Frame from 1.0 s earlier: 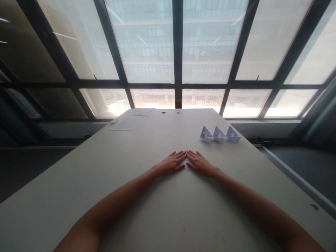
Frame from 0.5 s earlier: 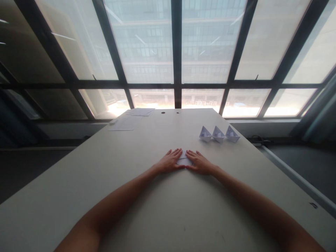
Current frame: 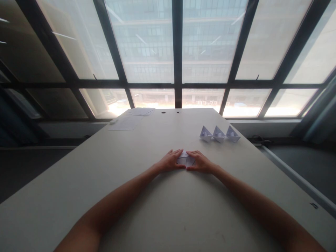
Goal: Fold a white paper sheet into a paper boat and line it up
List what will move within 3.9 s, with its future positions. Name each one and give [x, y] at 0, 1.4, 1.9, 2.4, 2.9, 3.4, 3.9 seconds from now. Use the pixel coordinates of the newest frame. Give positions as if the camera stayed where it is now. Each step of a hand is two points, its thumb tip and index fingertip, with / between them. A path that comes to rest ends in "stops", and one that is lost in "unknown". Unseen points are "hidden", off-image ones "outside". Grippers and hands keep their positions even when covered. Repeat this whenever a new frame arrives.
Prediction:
left hand: [185, 167]/[185, 150] [184, 165]/[186, 153] [183, 162]/[185, 152] [183, 161]/[184, 158] [185, 167]/[186, 153] [184, 164]/[185, 153] [182, 160]/[183, 157]
right hand: [186, 170]/[185, 153] [185, 168]/[181, 155] [185, 165]/[180, 161] [186, 164]/[181, 162] [183, 167]/[184, 154] [186, 162]/[190, 152] [186, 164]/[184, 155]

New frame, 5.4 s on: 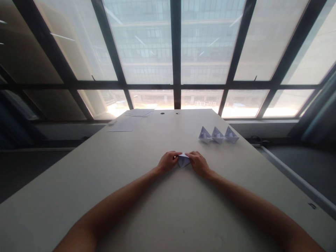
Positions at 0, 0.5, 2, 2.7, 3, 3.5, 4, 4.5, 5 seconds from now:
white folded paper boat: [183, 160] [182, 161] [184, 170] [183, 162] [182, 156] [181, 151] [178, 151] [185, 164] [184, 163]
left hand: [177, 157]/[183, 154] [181, 156]/[182, 157] [185, 160]/[179, 165] [179, 152]/[180, 157] [173, 148]/[176, 150] [168, 143]/[168, 146] [175, 148]/[175, 146] [184, 159]/[184, 157] [183, 157]/[183, 156]
right hand: [190, 158]/[184, 154] [184, 165]/[182, 155] [186, 161]/[191, 166] [190, 155]/[192, 161] [194, 152]/[194, 157] [195, 149]/[195, 152] [188, 157]/[190, 160] [185, 161]/[187, 166] [184, 166]/[190, 169]

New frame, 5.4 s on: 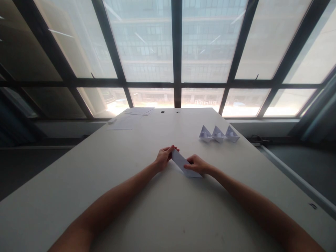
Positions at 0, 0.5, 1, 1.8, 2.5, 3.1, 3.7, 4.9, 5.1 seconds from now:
white folded paper boat: [183, 164] [182, 154] [179, 149] [177, 151] [177, 154] [182, 156] [187, 165] [190, 162] [190, 162]
left hand: [176, 146]/[177, 149] [182, 154]/[183, 155] [175, 146]/[176, 148] [175, 146]/[174, 147] [167, 141]/[168, 143] [179, 152]/[179, 151] [185, 156]/[184, 161] [189, 164]/[186, 171] [187, 158]/[184, 165]
right hand: [185, 167]/[190, 169] [184, 165]/[186, 168] [184, 161]/[186, 167] [185, 160]/[189, 168] [185, 162]/[190, 169] [184, 162]/[187, 167] [185, 161]/[190, 167] [188, 155]/[192, 162] [188, 156]/[190, 163]

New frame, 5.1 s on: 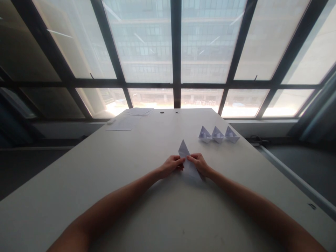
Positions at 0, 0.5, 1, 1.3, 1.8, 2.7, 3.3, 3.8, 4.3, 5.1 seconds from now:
white folded paper boat: [189, 162] [188, 162] [188, 160] [190, 158] [184, 161] [183, 161] [184, 158] [184, 159] [184, 157] [184, 148]
left hand: [186, 159]/[183, 166] [186, 158]/[182, 166] [188, 161]/[183, 169] [188, 161]/[184, 159] [187, 159]/[184, 159] [184, 160]/[185, 160] [183, 159]/[182, 162] [181, 160]/[182, 158] [182, 160]/[185, 155] [182, 152]/[182, 152]
right hand: [187, 156]/[189, 164] [187, 157]/[191, 164] [189, 155]/[193, 162] [190, 154]/[193, 160] [186, 156]/[188, 165] [188, 161]/[187, 163] [190, 159]/[194, 161] [189, 159]/[193, 160] [189, 160]/[188, 159] [192, 151]/[193, 150]

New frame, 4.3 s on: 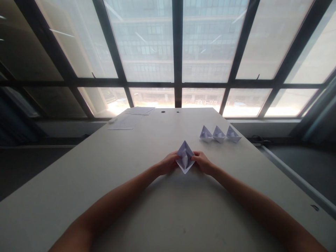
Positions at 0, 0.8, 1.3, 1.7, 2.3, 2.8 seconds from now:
white folded paper boat: [185, 157] [185, 147] [192, 135] stops
left hand: [183, 159]/[186, 155] [183, 152]/[183, 151] [190, 138]/[188, 137] [186, 133]/[184, 134] [182, 158]/[180, 149] [183, 161]/[184, 152]
right hand: [190, 159]/[189, 159] [193, 151]/[194, 150] [197, 150]/[197, 152] [198, 151]/[197, 152] [191, 156]/[190, 148] [189, 160]/[188, 152]

